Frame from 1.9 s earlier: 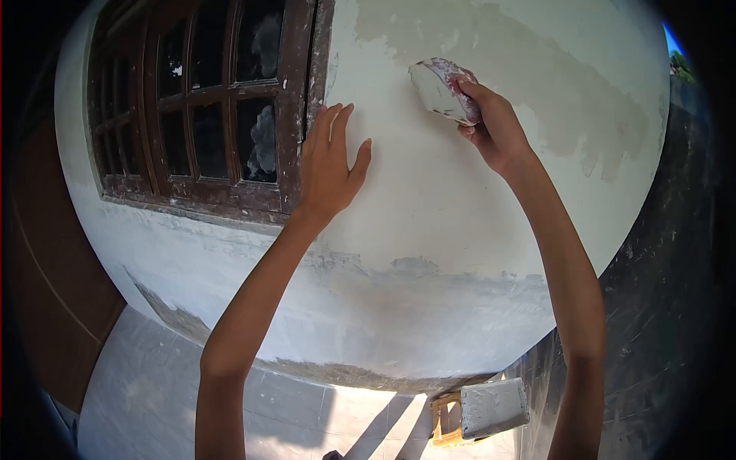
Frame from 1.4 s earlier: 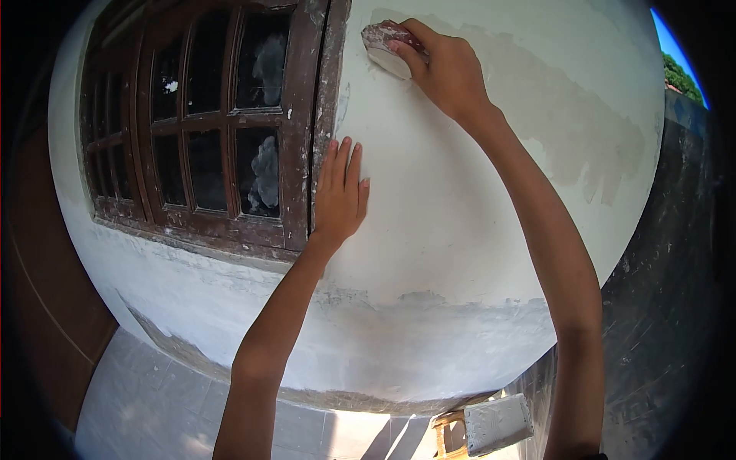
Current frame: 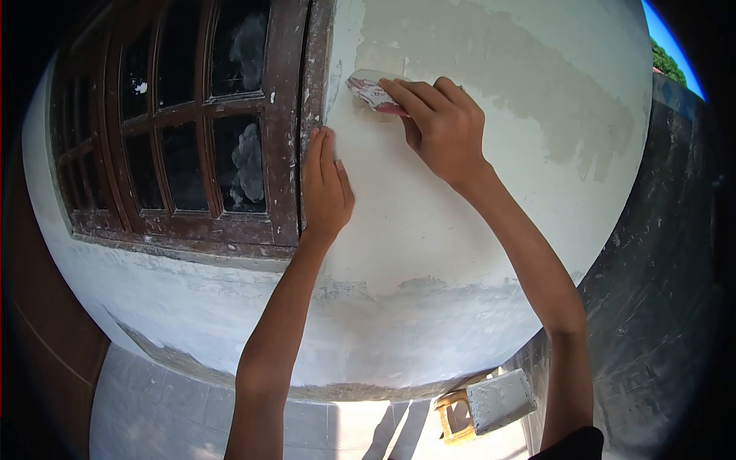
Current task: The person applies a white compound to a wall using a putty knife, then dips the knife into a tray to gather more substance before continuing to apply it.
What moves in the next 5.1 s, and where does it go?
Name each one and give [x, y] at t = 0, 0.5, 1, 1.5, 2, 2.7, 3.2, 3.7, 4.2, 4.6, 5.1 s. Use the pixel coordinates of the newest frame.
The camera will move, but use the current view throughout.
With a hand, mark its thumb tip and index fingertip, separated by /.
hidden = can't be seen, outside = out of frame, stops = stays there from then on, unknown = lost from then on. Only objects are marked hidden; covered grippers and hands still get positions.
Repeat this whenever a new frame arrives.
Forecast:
red plastic putty knife: [377, 92] [367, 136] [388, 75] [383, 106] [364, 158] [392, 122] [384, 125] [468, 83] [441, 86] [385, 63] [382, 58]
right hand: [405, 108]/[390, 87] [384, 146]/[371, 126] [411, 85]/[396, 67] [412, 122]/[386, 96] [375, 174]/[364, 153] [407, 138]/[395, 118] [383, 126]/[394, 131] [473, 76]/[474, 93] [447, 84]/[456, 100] [398, 55]/[407, 72] [388, 49]/[399, 63]

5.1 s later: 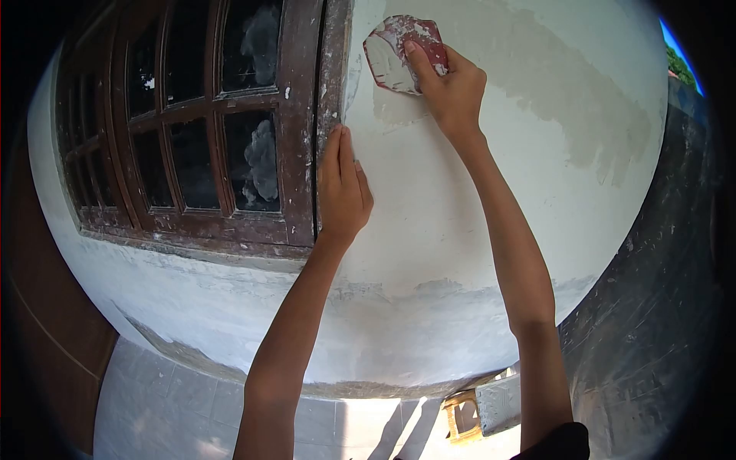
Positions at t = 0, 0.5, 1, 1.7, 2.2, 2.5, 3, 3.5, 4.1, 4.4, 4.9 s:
red plastic putty knife: [404, 54] [417, 52] [490, 56] [416, 81] [453, 69] [507, 66] [466, 57] [421, 72] [426, 52] [526, 58] [547, 88]
left hand: [354, 163]/[345, 129] [353, 164]/[344, 130] [354, 161]/[345, 128] [358, 165]/[348, 129] [378, 172]/[369, 132] stops
right hand: [411, 45]/[422, 59] [420, 44]/[428, 57] [498, 48]/[495, 61] [418, 78]/[433, 93] [462, 64]/[460, 79] [516, 62]/[516, 84] [472, 55]/[483, 71] [421, 68]/[439, 82] [430, 46]/[444, 59] [537, 52]/[525, 63] [558, 84]/[549, 98]

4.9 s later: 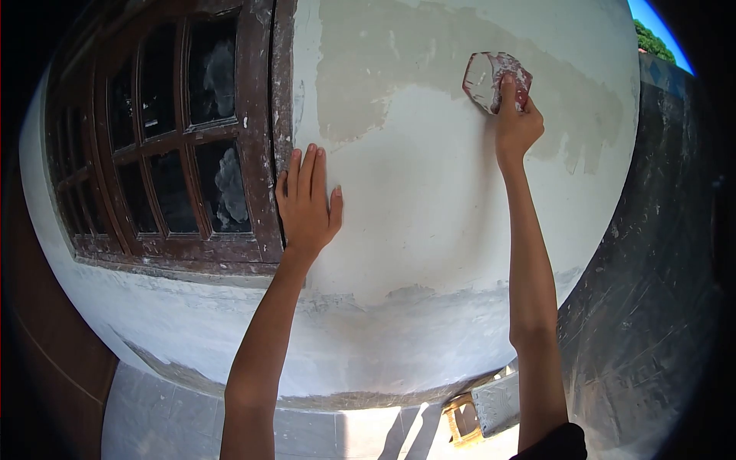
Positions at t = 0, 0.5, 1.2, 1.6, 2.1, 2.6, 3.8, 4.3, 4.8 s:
red plastic putty knife: [496, 83] [389, 106] [519, 172] [581, 259] [588, 322] [547, 374] [515, 395] [507, 406] [506, 416]
left hand: [330, 189]/[318, 151] [329, 188]/[317, 150] [366, 202]/[359, 166] [488, 274]/[498, 248] [550, 332]/[554, 312] [529, 371]/[530, 356] [495, 434]/[485, 411] [495, 435]/[480, 412] [496, 435]/[476, 415]
right hand: [505, 77]/[500, 93] [392, 100]/[404, 117] [534, 163]/[521, 180] [591, 256]/[583, 260] [597, 317]/[592, 317] [550, 371]/[548, 375] [515, 395]/[518, 395] [510, 407]/[511, 404] [508, 418]/[509, 413]

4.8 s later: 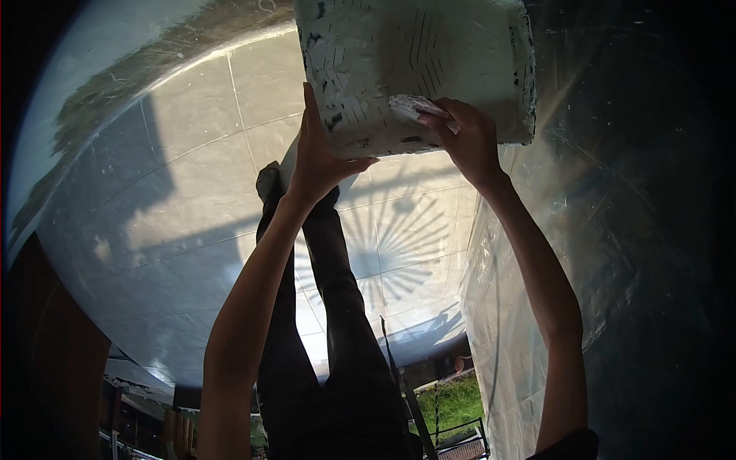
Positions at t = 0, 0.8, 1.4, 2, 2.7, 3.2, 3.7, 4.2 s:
red plastic putty knife: [419, 110] [409, 115] [442, 104] [520, 82] hidden hidden hidden hidden
left hand: [373, 159]/[311, 80] [375, 158]/[308, 80] [365, 168]/[305, 81] [358, 165]/[266, 51] unknown
right hand: [424, 120]/[428, 105] [409, 117]/[394, 95] [446, 90]/[429, 88] [545, 74]/[512, 51] unknown

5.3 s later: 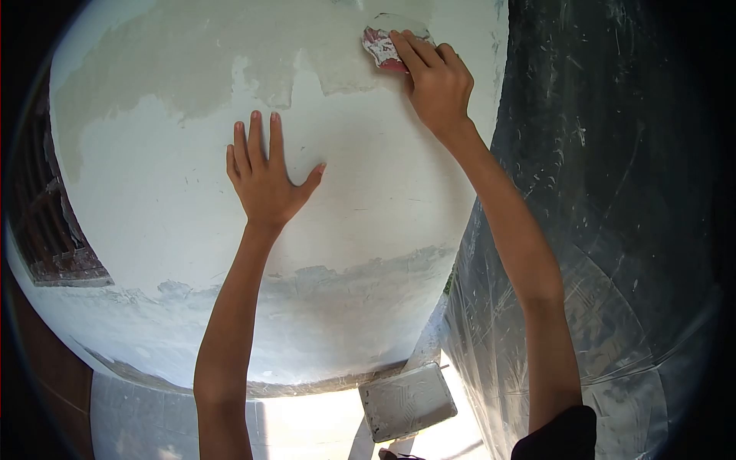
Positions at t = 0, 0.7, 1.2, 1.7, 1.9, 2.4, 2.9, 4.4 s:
red plastic putty knife: [391, 46] [398, 56] [392, 22] [391, 91] [368, 20] [402, 106] [386, 79] [442, 34]
right hand: [413, 65]/[394, 38] [418, 74]/[401, 46] [418, 40]/[398, 16] [416, 108]/[394, 83] [396, 34]/[373, 12] [406, 119]/[401, 107] [377, 82]/[395, 73] [433, 26]/[450, 37]

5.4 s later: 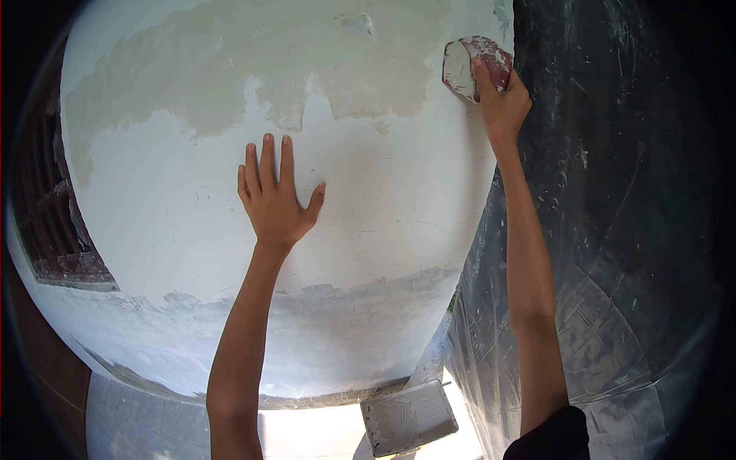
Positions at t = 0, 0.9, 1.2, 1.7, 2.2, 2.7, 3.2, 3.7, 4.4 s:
red plastic putty knife: [476, 69] [387, 81] [463, 76] [445, 207] [427, 346] [422, 407] [414, 411] [404, 394] [399, 407]
left hand: [316, 182]/[287, 138] [315, 182]/[285, 138] [313, 179]/[287, 137] [340, 238]/[315, 198] [364, 361]/[345, 335] [383, 420]/[370, 404] [390, 450]/[370, 430] stops
right hand: [462, 60]/[475, 65] [382, 83]/[402, 79] [457, 71]/[469, 78] [451, 201]/[448, 201] [432, 342]/[431, 345] [423, 405]/[426, 403] [414, 411]/[419, 408] [405, 396]/[405, 391] [403, 406]/[403, 402]

